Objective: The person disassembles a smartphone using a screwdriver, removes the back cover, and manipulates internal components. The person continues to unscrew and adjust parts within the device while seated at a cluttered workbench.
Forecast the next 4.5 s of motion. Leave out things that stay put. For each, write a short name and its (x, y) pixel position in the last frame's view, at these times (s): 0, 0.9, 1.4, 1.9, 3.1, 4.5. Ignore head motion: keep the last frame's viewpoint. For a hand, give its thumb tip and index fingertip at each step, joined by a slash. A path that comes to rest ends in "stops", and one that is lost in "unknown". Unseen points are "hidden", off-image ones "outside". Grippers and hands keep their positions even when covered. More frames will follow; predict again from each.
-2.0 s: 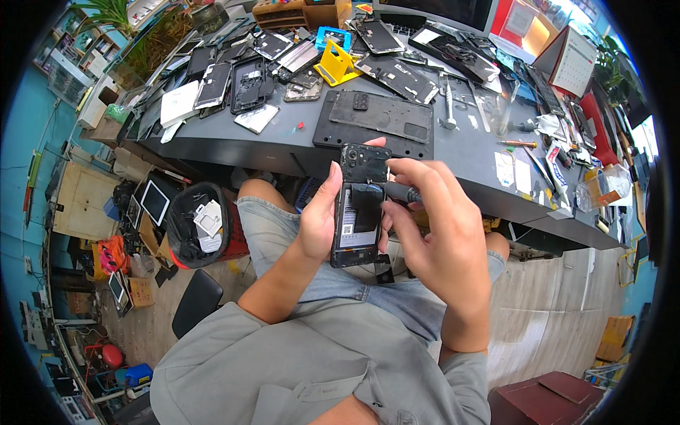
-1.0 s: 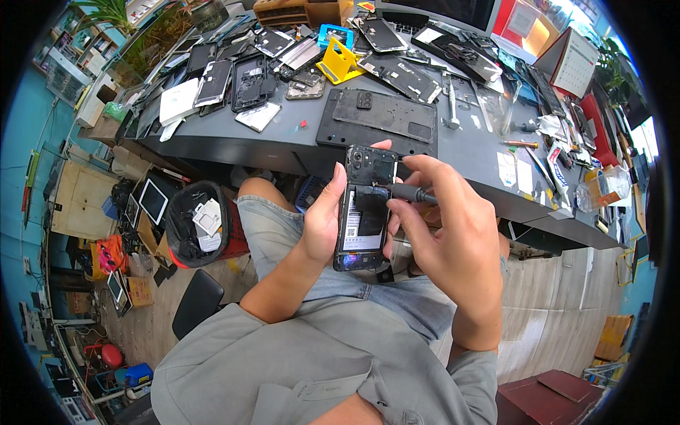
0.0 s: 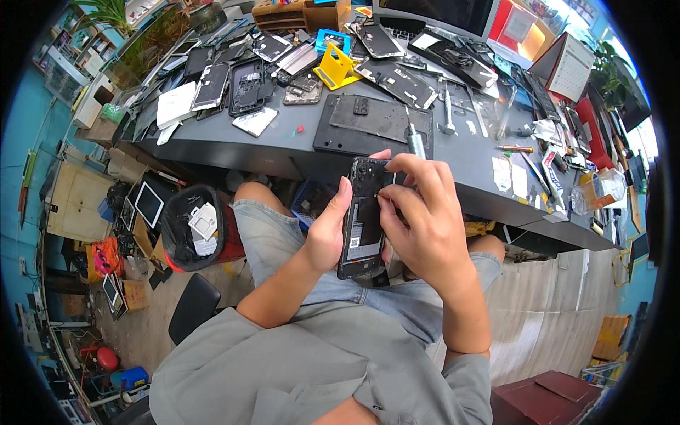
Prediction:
black smartphone with exposed battery: (364, 218) (365, 220) (362, 224) (359, 223) (354, 189) (357, 192)
gray precision screwdriver: (415, 143) (386, 134) (389, 141) (370, 134) (447, 110) (402, 159)
left hand: (339, 171)/(380, 152) (339, 175)/(393, 185) (345, 179)/(393, 202) (342, 167)/(391, 201) (319, 142)/(369, 127) (323, 150)/(376, 137)
right hand: (389, 205)/(391, 193) (384, 208)/(389, 199) (386, 212)/(389, 204) (382, 202)/(382, 190) (424, 102)/(417, 92) (390, 165)/(390, 132)

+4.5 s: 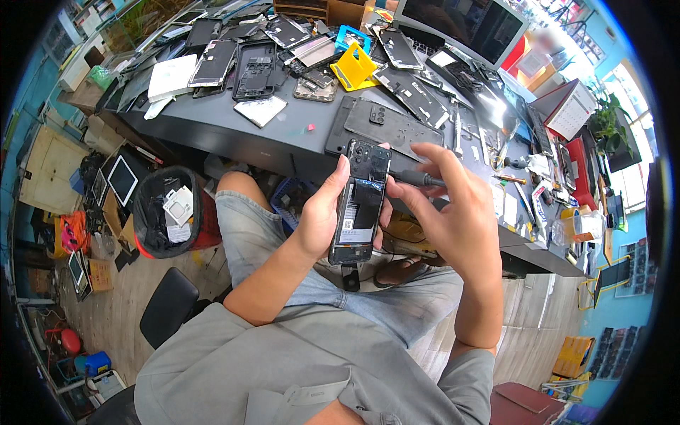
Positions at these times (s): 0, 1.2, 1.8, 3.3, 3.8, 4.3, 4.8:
black smartphone with exposed battery: (359, 202) (359, 199) (378, 165) stops
gray precision screwdriver: (416, 178) (444, 159) (442, 153) (413, 132) (428, 137) (429, 134) (408, 105)
left hand: (332, 155)/(384, 149) (326, 148)/(382, 140) (344, 110)/(397, 113) (338, 101)/(405, 118) (339, 101)/(406, 116) (335, 101)/(406, 119) (336, 100)/(405, 122)
right hand: (403, 183)/(409, 151) (432, 162)/(444, 144) (431, 154)/(444, 139) (391, 142)/(407, 100) (392, 144)/(409, 105) (417, 137)/(427, 109) (381, 139)/(385, 131)

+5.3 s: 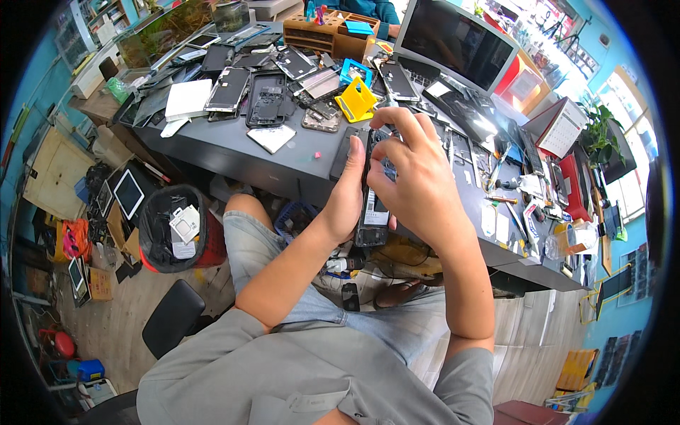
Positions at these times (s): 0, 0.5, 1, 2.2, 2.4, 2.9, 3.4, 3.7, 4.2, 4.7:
gray precision screwdriver: (393, 105) (385, 100) (369, 99) (425, 135) (440, 137) (421, 145) (418, 146) (425, 147) stops
left hand: (346, 132)/(403, 154) (347, 135)/(402, 159) (344, 133)/(401, 154) (343, 135)/(385, 130) (344, 135)/(387, 131) (346, 138)/(393, 146) (354, 137)/(392, 136) stops
right hand: (380, 167)/(383, 163) (380, 163)/(385, 160) (374, 163)/(375, 156) (411, 155)/(411, 148) (431, 138)/(433, 124) (418, 142)/(422, 130) (405, 158)/(412, 137) (404, 154)/(414, 123) (404, 153)/(417, 125) (406, 152)/(418, 132)

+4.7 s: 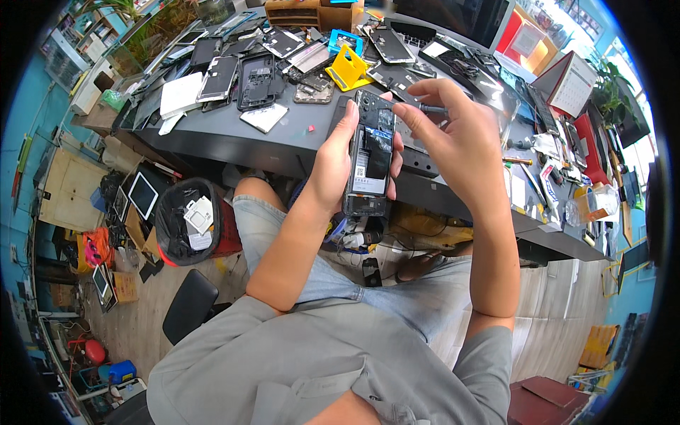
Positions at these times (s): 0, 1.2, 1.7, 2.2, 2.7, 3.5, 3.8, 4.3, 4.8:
black smartphone with exposed battery: (371, 154) (358, 160) (361, 161) (356, 160) (364, 178) (369, 181) stops
gray precision screwdriver: (423, 108) hidden hidden (412, 83) (429, 107) (421, 126) (420, 124) (411, 127) (406, 126)
left hand: (344, 103)/(392, 98) (337, 100)/(389, 124) (341, 102)/(390, 127) (320, 106)/(372, 92) (329, 122)/(388, 119) (343, 124)/(397, 162) (350, 124)/(399, 166) stops
right hand: (401, 113)/(413, 92) (365, 115)/(367, 95) (366, 113)/(368, 97) (403, 121)/(406, 116) (423, 100)/(425, 80) (394, 121)/(403, 114) (393, 130)/(405, 108) (393, 129)/(400, 103) (391, 123)/(400, 98)

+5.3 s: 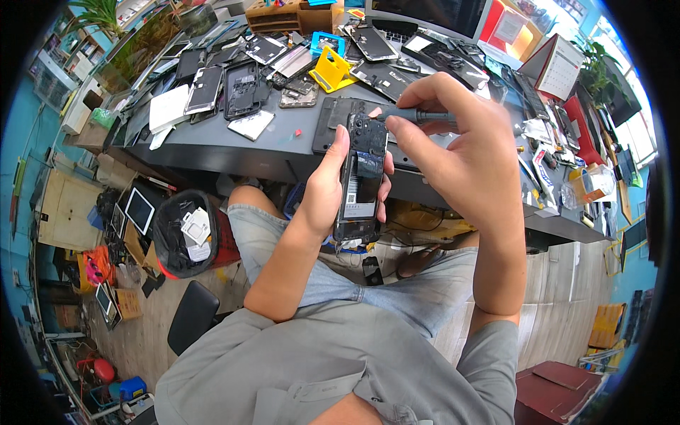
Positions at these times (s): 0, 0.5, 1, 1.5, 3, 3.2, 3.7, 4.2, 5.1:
gray precision screwdriver: (412, 115) (399, 124) (406, 125) (383, 124) (396, 123) (404, 118) (376, 71) (361, 65) (444, 41)
left hand: (336, 126)/(376, 120) (334, 127)/(386, 153) (334, 128)/(387, 141) (336, 126)/(393, 156) (332, 126)/(388, 155) (332, 126)/(388, 154) (336, 127)/(387, 158) (339, 129)/(388, 156) (340, 128)/(377, 115)
right hand: (399, 122)/(410, 105) (387, 131)/(393, 115) (380, 127)/(391, 118) (368, 122)/(378, 102) (378, 134)/(387, 108) (392, 127)/(393, 107) (369, 136)/(372, 130) (363, 133)/(371, 127) (423, 112)/(425, 103)

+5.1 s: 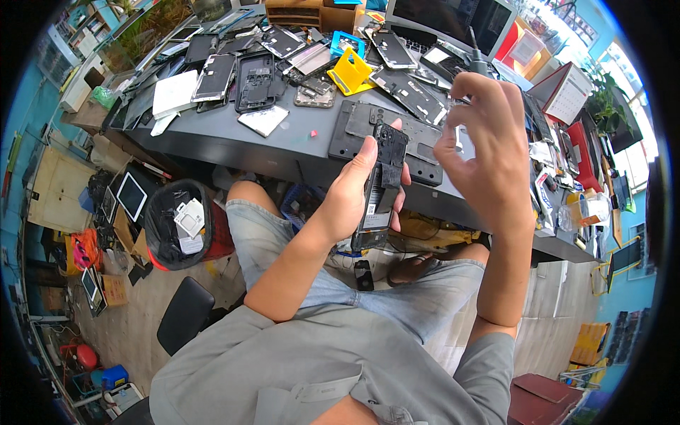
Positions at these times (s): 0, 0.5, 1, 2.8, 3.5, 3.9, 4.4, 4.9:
black smartphone with exposed battery: (381, 187) (365, 189) (319, 218) (313, 264) (314, 260) (315, 260) (315, 261) (310, 259)
gray precision screwdriver: (478, 64) (441, 114) (505, 217) (373, 311) (371, 307) (371, 309) (373, 313) (397, 303)
left hand: (361, 134)/(395, 124) (326, 136)/(381, 119) (272, 180)/(319, 142) (273, 225)/(319, 193) (271, 225)/(322, 190) (271, 226)/(322, 191) (273, 225)/(324, 192) (268, 216)/(314, 181)
right hand: (448, 129)/(452, 122) (423, 144)/(425, 136) (479, 197)/(487, 180) (362, 309)/(384, 300) (360, 308)/(372, 296) (353, 319)/(374, 298) (357, 318)/(376, 302) (383, 308)/(404, 297)

